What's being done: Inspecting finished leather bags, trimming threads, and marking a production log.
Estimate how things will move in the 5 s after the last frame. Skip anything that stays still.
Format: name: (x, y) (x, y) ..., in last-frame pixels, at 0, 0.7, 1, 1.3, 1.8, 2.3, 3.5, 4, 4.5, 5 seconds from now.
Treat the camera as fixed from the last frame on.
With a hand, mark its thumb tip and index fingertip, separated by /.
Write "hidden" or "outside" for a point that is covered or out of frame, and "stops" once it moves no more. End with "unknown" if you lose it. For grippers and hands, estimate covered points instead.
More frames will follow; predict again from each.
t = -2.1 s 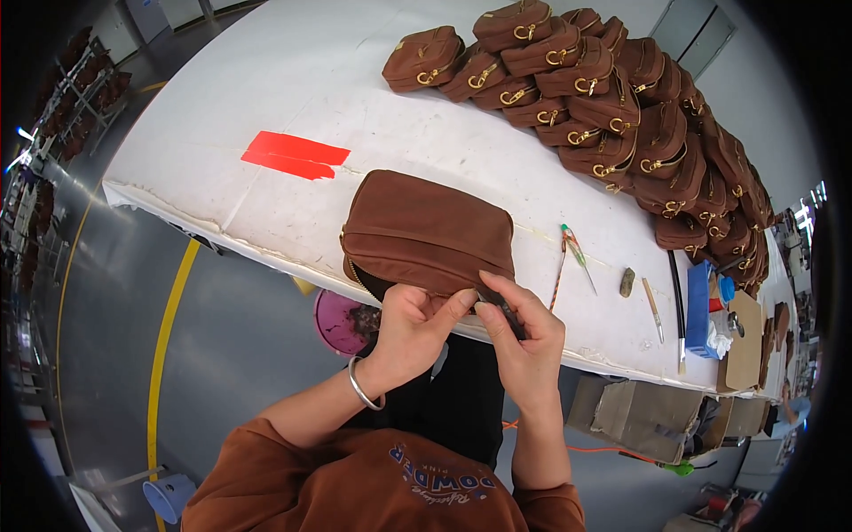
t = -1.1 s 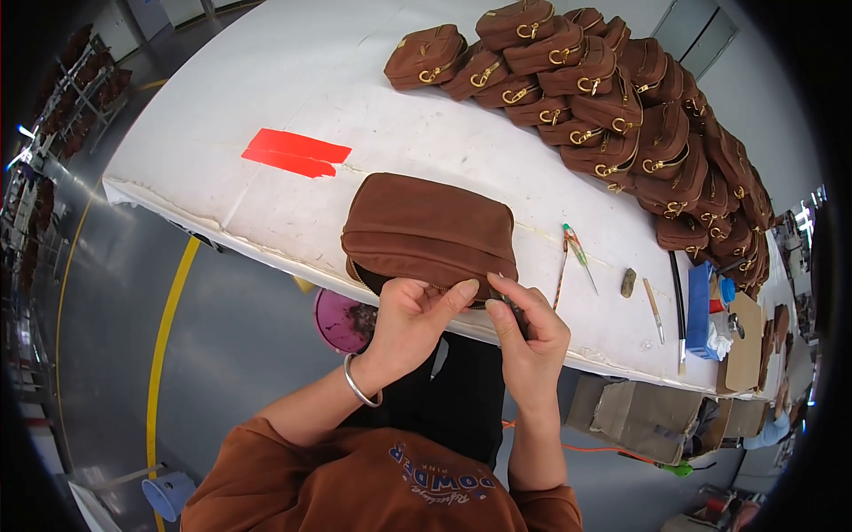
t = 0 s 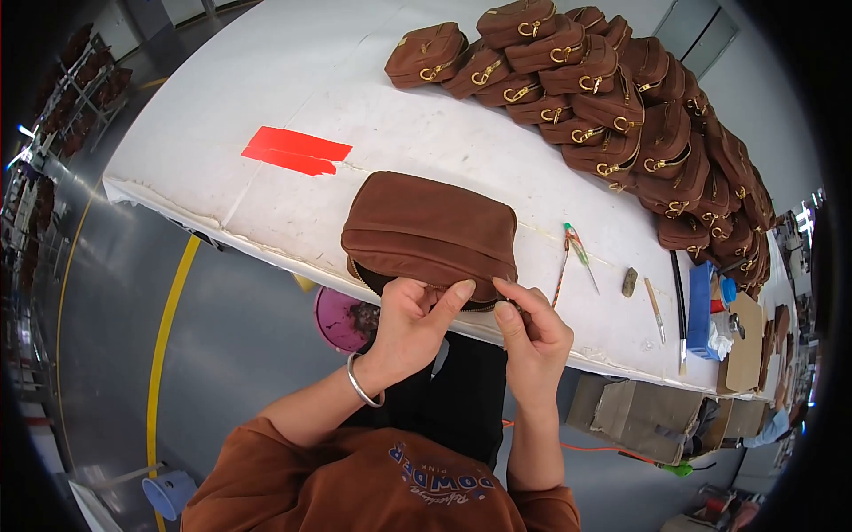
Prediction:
brown leather zip pouch: (430, 237) (421, 221) (424, 223) (435, 232) (441, 233) (444, 234) (446, 234) (447, 234) (445, 236) (449, 241)
dark metal thread snips: (520, 314) (453, 380) (455, 374) (516, 309) (508, 304) (509, 308) (517, 314) (517, 318) (515, 322) (533, 320)
left hand: (468, 288)/(476, 271) (454, 249)/(453, 256) (457, 257)/(458, 258) (471, 277)/(475, 275) (475, 292)/(479, 276) (477, 297)/(481, 285) (475, 301)/(482, 285) (477, 302)/(480, 293) (473, 307)/(477, 297) (477, 303)/(479, 289)
right hand: (497, 307)/(499, 280) (440, 395)/(432, 360) (439, 389)/(448, 353) (487, 314)/(508, 277) (490, 301)/(502, 274) (493, 305)/(501, 281) (495, 311)/(503, 288) (499, 311)/(504, 292) (493, 317)/(500, 298) (494, 312)/(512, 284)

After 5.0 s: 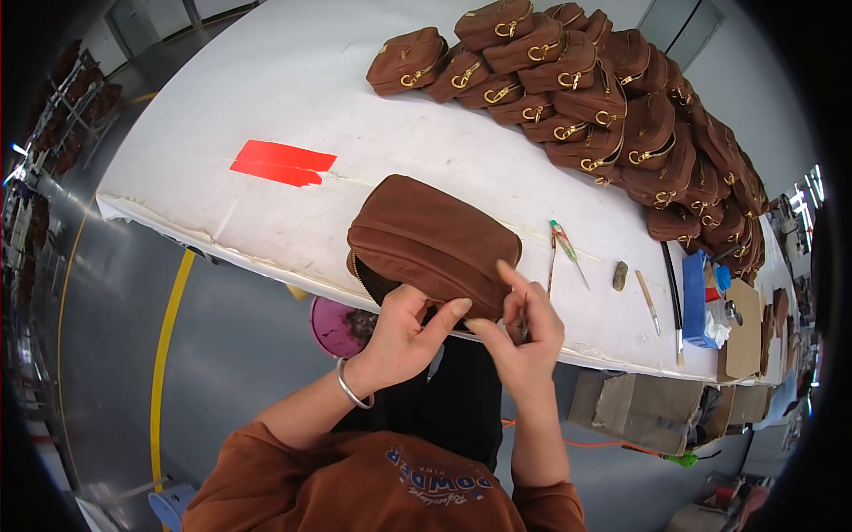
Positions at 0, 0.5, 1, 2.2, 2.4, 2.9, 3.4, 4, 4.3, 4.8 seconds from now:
dark metal thread snips: (520, 319) (552, 358) (589, 355) (609, 353) (606, 355) (606, 354) (580, 349) (518, 336) (514, 335) (515, 315)
left hand: (464, 304)/(466, 291) (458, 298)/(460, 281) (456, 297)/(460, 272) (456, 290)/(460, 272) (455, 290)/(460, 271) (454, 291)/(460, 269) (451, 297)/(455, 275) (470, 316)/(475, 301) (473, 322)/(477, 308) (477, 317)/(481, 307)
right hand: (481, 313)/(497, 284) (536, 366)/(551, 344) (594, 365)/(599, 368) (616, 367)/(619, 364) (615, 376)/(615, 371) (611, 378)/(610, 372) (648, 337)/(646, 321) (495, 329)/(503, 291) (495, 331)/(495, 299) (497, 329)/(489, 301)

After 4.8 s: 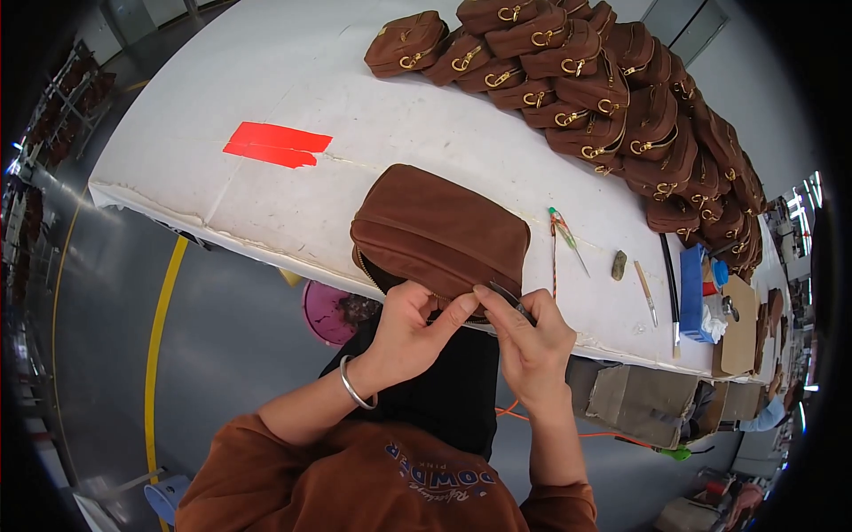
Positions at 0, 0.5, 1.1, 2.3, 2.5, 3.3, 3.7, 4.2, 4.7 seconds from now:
dark metal thread snips: (513, 301) (532, 302) (519, 303) (568, 303) (530, 309) (521, 298) (492, 262) (452, 310) (391, 411)
left hand: (474, 302)/(477, 292) (474, 294)/(478, 282) (476, 291)/(480, 277) (449, 306)/(456, 279) (441, 305)/(449, 279) (411, 281)/(421, 257) (407, 284)/(415, 255) (409, 279)/(420, 244) (386, 255)/(410, 214)
right hand: (493, 315)/(486, 286) (507, 312)/(513, 278) (503, 304)/(514, 268) (523, 295)/(538, 266) (490, 293)/(496, 273) (492, 283)/(497, 279) (485, 257)/(491, 248) (462, 312)/(452, 293) (405, 402)/(404, 388)

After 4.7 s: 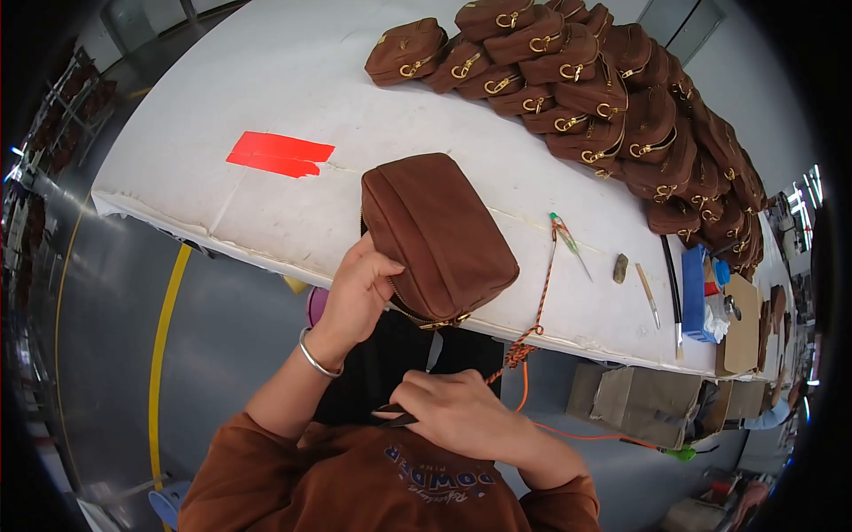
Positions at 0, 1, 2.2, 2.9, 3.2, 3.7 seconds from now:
brown leather zip pouch: (438, 238) (418, 256) (389, 270) (398, 272) (396, 271) hidden
dark metal thread snips: (397, 415) (535, 287) (499, 270) (514, 313) (518, 291) (531, 309)
left hand: (390, 264)/(412, 223) (403, 269)/(433, 232) (426, 300)/(426, 254) (443, 304)/(451, 262) (432, 300)/(443, 258) unknown
right hand: (410, 407)/(409, 393) (516, 267)/(496, 254) (489, 259)/(476, 256) (495, 305)/(503, 275) (500, 301)/(502, 275) (510, 305)/(517, 278)

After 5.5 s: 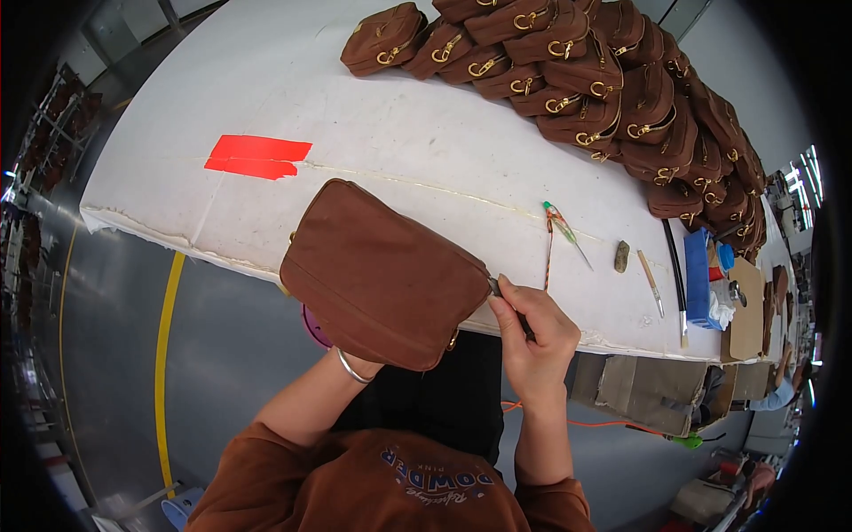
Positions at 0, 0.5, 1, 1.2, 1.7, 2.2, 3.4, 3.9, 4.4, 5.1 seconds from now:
brown leather zip pouch: hidden hidden hidden (384, 273) (378, 273) (382, 283) (369, 224) (385, 264) (387, 272) (392, 235)
dark metal thread snips: (513, 309) (513, 309) (520, 309) (535, 303) (472, 309) (488, 263) (539, 309) (524, 281) (492, 280) (505, 344)
right hand: (495, 298)/(503, 281) (498, 299)/(504, 281) (496, 298)/(502, 282) (533, 292)/(533, 279) (437, 294)/(444, 282) (449, 254)/(466, 250) (500, 299)/(507, 317) (476, 257)/(486, 246) (466, 264)/(483, 253) (472, 332)/(490, 340)

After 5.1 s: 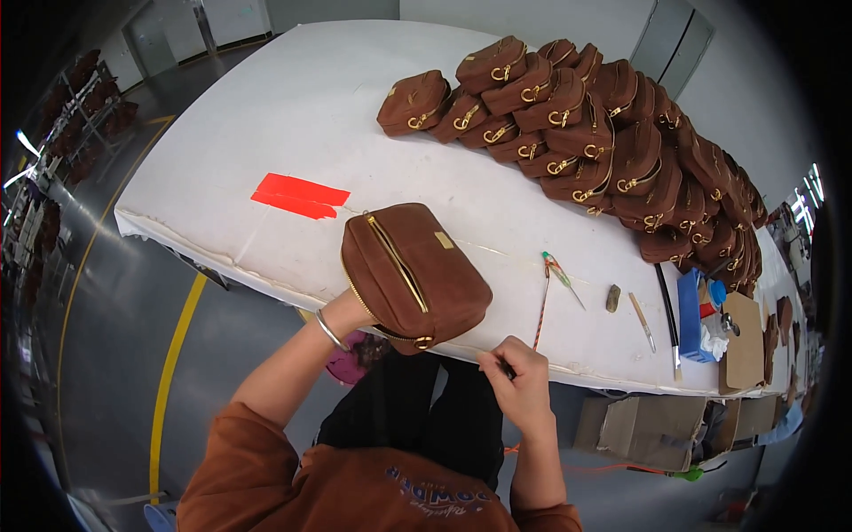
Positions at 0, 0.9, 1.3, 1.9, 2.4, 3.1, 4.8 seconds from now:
brown leather zip pouch: (415, 275) (408, 291) (410, 291) (434, 288) (432, 289) (435, 296) (482, 358)
dark metal thread snips: (506, 367) (505, 345) (515, 336) (515, 319) (518, 322) (526, 341) (609, 323)
left hand: (416, 309)/(427, 263) (393, 284)/(414, 273) (374, 268)/(409, 269) (418, 291)/(443, 282) (360, 278)/(397, 262) (376, 284)/(405, 261) (475, 333)/(475, 307)
right hand: (478, 356)/(493, 364) (486, 328)/(487, 341) (494, 321)/(497, 337) (492, 304)/(512, 285) (490, 311)/(510, 287) (487, 338)/(508, 297) (596, 327)/(603, 313)

